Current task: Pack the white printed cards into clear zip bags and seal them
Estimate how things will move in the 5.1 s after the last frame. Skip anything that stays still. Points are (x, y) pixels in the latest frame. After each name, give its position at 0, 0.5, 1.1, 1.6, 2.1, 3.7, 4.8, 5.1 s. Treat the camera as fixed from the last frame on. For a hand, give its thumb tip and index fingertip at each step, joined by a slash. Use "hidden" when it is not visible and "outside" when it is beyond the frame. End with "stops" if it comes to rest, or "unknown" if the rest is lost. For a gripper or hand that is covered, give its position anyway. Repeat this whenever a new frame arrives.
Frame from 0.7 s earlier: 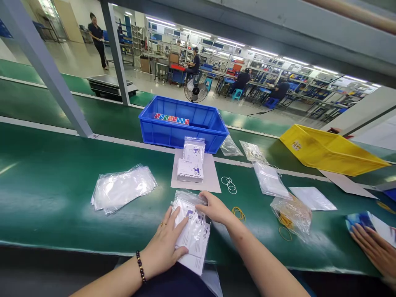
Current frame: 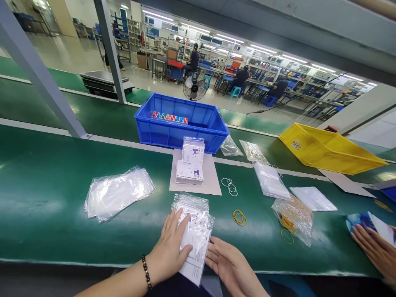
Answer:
stack of bagged cards: (194, 236) (187, 231) (194, 208) (197, 213) (205, 218) (235, 152) (199, 141) (199, 144)
left hand: (184, 241)/(188, 215) (182, 233)/(183, 212) (181, 213)/(172, 193) (172, 232)/(170, 182) (189, 217)/(179, 191) (186, 139)/(181, 141) (185, 129)/(191, 131) (197, 150)/(183, 134)
right hand: (214, 244)/(205, 240) (186, 235)/(182, 216) (196, 221)/(195, 214) (200, 223)/(198, 210) (219, 229)/(222, 207) (224, 163)/(223, 166) (201, 145)/(210, 136) (202, 146)/(207, 137)

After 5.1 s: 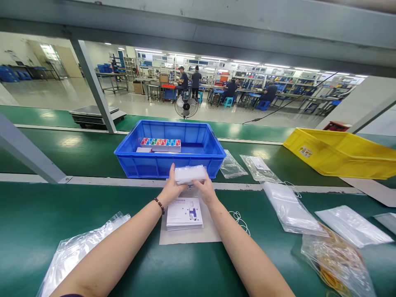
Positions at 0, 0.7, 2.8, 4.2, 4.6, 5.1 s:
stack of white printed cards: (184, 214) (184, 214) (186, 224) stops
clear zip bag: hidden hidden hidden outside (158, 287) (153, 283)
left hand: (188, 183)/(172, 164) (185, 168)/(177, 156) (171, 221)/(171, 211) outside (179, 254)/(176, 268) (176, 266)/(170, 281)
right hand: (194, 178)/(199, 164) (198, 169)/(203, 159) (201, 216)/(202, 207) (176, 262)/(169, 258) (179, 271)/(172, 263) (185, 259)/(185, 273)

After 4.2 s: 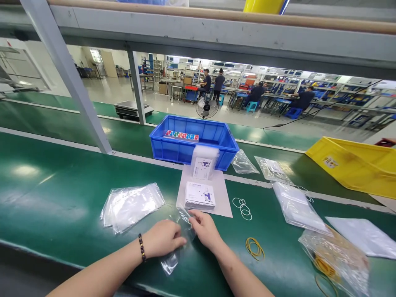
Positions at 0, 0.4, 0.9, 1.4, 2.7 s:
clear zip bag: (175, 243) (175, 226) (172, 224) (181, 230) (185, 261)
left hand: (184, 235)/(175, 242) (192, 210)/(189, 219) (189, 219)/(184, 225) (187, 209)/(186, 215) (194, 224)/(192, 230)
right hand: (189, 216)/(183, 214) (191, 221)/(186, 216) (195, 217)/(195, 226) (195, 219)/(190, 220) (211, 210)/(209, 210)

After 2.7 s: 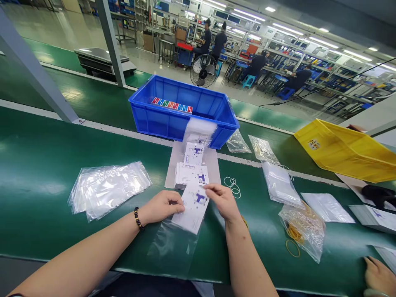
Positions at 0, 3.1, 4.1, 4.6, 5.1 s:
clear zip bag: (174, 245) (182, 224) (181, 230) (181, 233) (180, 244)
white printed card: (191, 207) (185, 229) (182, 233) (182, 235) (181, 239)
right hand: (204, 192)/(202, 192) (190, 200)/(192, 200) (188, 201)/(189, 205) (187, 201)/(187, 205) (192, 195)/(192, 203)

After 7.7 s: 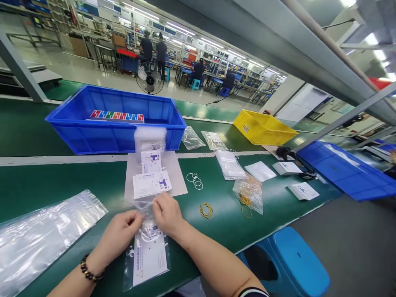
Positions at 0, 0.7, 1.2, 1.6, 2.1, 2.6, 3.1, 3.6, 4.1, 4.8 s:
clear zip bag: (145, 227) (125, 249) (122, 258) (129, 253) (126, 256) (140, 252) (137, 247) (139, 253) (137, 259) (140, 257)
white printed card: hidden hidden hidden hidden hidden hidden (152, 182) (156, 192) (159, 201) (141, 261)
left hand: (145, 215)/(131, 228) (133, 221)/(122, 232) (144, 206)/(134, 225) (146, 211)/(139, 227) (140, 209)/(131, 225) (142, 226)/(141, 233) (141, 218)/(139, 225) (141, 224)/(142, 231) (142, 226)/(142, 234) (141, 219)/(140, 227)
right hand: (152, 205)/(151, 207) (152, 226)/(152, 225) (149, 214)/(139, 207) (149, 212)/(147, 222) (150, 214)/(144, 212) (152, 219)/(149, 227) (165, 184)/(170, 174) (171, 180)/(173, 177) (171, 185)/(169, 182) (166, 184)/(166, 178)

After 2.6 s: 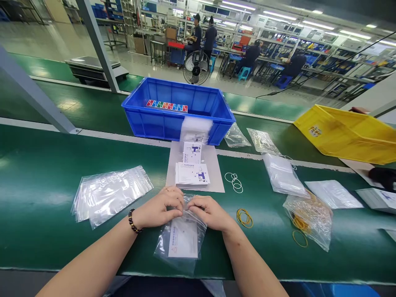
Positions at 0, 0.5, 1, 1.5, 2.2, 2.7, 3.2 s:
white printed card: hidden (192, 172) (197, 183) (199, 193) (178, 240) (179, 239) (182, 242)
white printed card: hidden hidden hidden hidden (191, 173) (200, 171) (196, 199)
left hand: (182, 210)/(180, 216) (180, 203)/(178, 208) (181, 208)/(180, 214) (182, 210)/(181, 218) (181, 204)/(179, 210) (181, 202)/(180, 208) (184, 205)/(184, 210)
right hand: (190, 207)/(187, 214) (204, 177)/(209, 169) (213, 176)/(213, 173) (212, 180)/(209, 177) (204, 177)/(204, 171) (212, 173)/(215, 166) (206, 186)/(204, 185)

